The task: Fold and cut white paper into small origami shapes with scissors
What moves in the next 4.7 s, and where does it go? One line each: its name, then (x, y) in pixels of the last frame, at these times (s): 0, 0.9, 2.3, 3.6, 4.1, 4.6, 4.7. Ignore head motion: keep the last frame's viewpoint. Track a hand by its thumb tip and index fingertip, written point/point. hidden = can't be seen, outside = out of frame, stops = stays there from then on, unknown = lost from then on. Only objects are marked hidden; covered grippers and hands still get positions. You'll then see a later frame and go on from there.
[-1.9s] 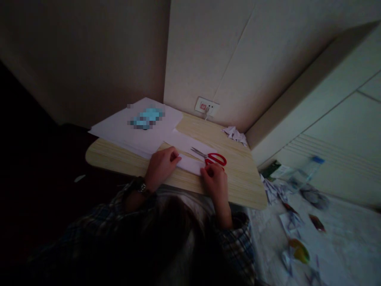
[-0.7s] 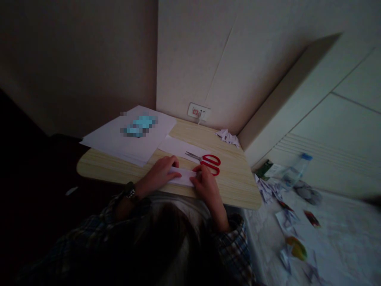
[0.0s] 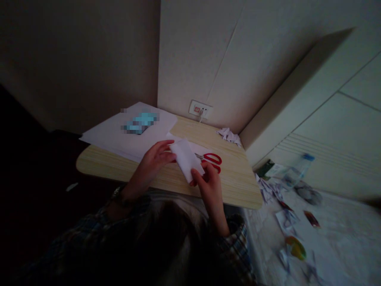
folded white paper: (186, 160) (178, 162) (190, 181) (189, 180) (189, 183) (185, 183) (185, 183)
left hand: (178, 154)/(175, 143) (178, 153)/(183, 153) (193, 178)/(199, 183) (183, 171)/(181, 172) (186, 172)/(185, 177) (182, 168)/(185, 176) (182, 168)/(185, 176)
right hand: (192, 170)/(196, 172) (176, 176)/(176, 192) (203, 173)/(201, 177) (212, 173)/(211, 178) (195, 176)/(197, 183) stops

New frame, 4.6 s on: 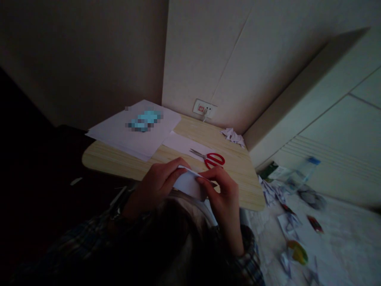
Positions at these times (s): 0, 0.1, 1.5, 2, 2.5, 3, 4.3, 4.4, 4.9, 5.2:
folded white paper: (189, 183) (189, 183) (194, 173) (197, 168) (199, 170) (198, 167) (202, 156) (202, 156) (201, 161) (203, 165)
left hand: (187, 168)/(189, 176) (186, 167)/(189, 176) (187, 168)/(180, 182) (186, 169)/(185, 178) (189, 175)/(184, 182) (188, 172)/(183, 181) (188, 171)/(188, 172) (186, 169)/(185, 170) (182, 162)/(185, 165) (183, 163)/(188, 166)
right hand: (198, 176)/(199, 182) (198, 177)/(198, 182) (200, 174)/(206, 185) (202, 172)/(201, 184) (203, 172)/(205, 189) (199, 175)/(203, 195) (200, 172)/(203, 189) (198, 172)/(200, 189) (194, 176)/(193, 192) (201, 174)/(199, 187)

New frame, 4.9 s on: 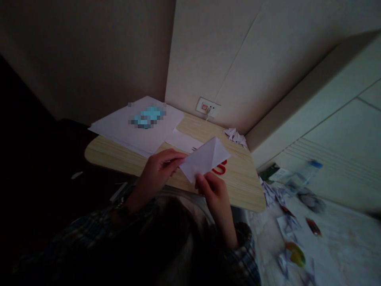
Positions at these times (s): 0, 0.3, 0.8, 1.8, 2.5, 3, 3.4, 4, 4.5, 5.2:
folded white paper: (204, 160) (206, 164) (203, 164) (201, 172) (194, 177) (193, 179) (192, 184) (192, 185) (191, 188) (191, 183)
left hand: (185, 160)/(187, 163) (186, 161)/(191, 164) (191, 174)/(194, 156) (187, 168)/(187, 161) (192, 170)/(196, 169) (194, 173)/(199, 171) (195, 168)/(199, 172) (196, 171)/(198, 175) (193, 173)/(194, 176) (192, 172)/(189, 173)
right hand: (197, 174)/(195, 190) (204, 173)/(201, 186) (204, 171)/(201, 181) (212, 171)/(214, 165) (203, 172)/(203, 173) (201, 171)/(202, 174) stops

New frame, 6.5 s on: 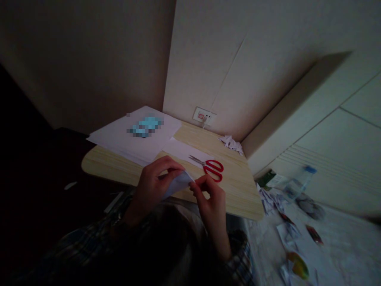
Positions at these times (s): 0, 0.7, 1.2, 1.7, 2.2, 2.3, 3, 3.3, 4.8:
folded white paper: (179, 184) (182, 192) (185, 194) (185, 190) (184, 186) (185, 187) (196, 180) (187, 180) (186, 167)
left hand: (181, 169)/(183, 174) (186, 175)/(188, 183) (188, 179)/(190, 186) (188, 180)/(188, 186) (185, 177)/(185, 184) (185, 176)/(184, 182) (184, 177)/(183, 176) (181, 168)/(177, 171) (190, 176)/(190, 162)
right hand: (192, 182)/(194, 191) (193, 183)/(192, 189) (196, 182)/(195, 191) (197, 183)/(196, 191) (196, 182)/(194, 190) (197, 183)/(195, 191) (211, 176)/(207, 184) (192, 179)/(192, 190) (181, 190)/(176, 179)

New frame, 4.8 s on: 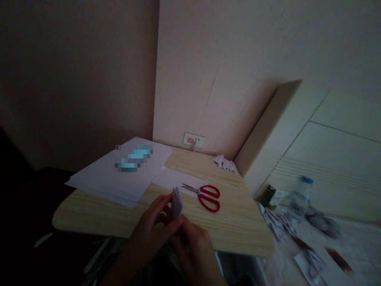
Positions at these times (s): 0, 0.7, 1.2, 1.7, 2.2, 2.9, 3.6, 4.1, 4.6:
folded white paper: (176, 204) (172, 212) (177, 209) (171, 211) (181, 221) (176, 229) (174, 233) (168, 219) (178, 222)
left hand: (180, 216)/(181, 196) (171, 203)/(174, 192) (174, 211)/(176, 193) (177, 219)/(174, 197) (172, 214)/(172, 213) (177, 220)/(172, 215) (175, 219)/(174, 230) (163, 207)/(161, 212) (172, 213)/(171, 217)
right hand: (172, 235)/(166, 221) (174, 233)/(177, 208) (173, 233)/(179, 207) (167, 240)/(174, 209) (179, 225)/(172, 236) (191, 221)/(189, 238) (185, 226)/(182, 231) (193, 217)/(192, 220) (192, 217)/(192, 223)

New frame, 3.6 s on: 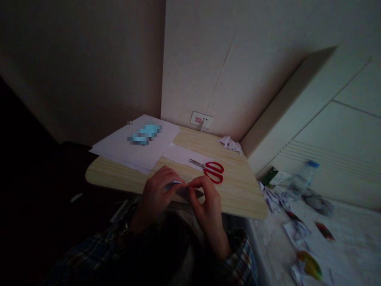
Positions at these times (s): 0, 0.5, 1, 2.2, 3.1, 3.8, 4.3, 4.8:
folded white paper: (183, 191) (178, 181) (186, 184) (196, 186) (186, 180) (181, 176) (182, 174) (181, 181)
left hand: (184, 181)/(183, 188) (173, 171)/(172, 176) (181, 177)/(180, 179) (185, 180)/(182, 175) (191, 189)/(183, 171) (187, 183)/(181, 166) (187, 182)/(180, 165) (183, 178)/(174, 167)
right hand: (192, 187)/(190, 190) (199, 181)/(198, 184) (198, 182)/(198, 186) (211, 178)/(207, 179) (197, 182)/(195, 179) (181, 193)/(185, 178) (181, 191)/(186, 178) (182, 191)/(193, 177)

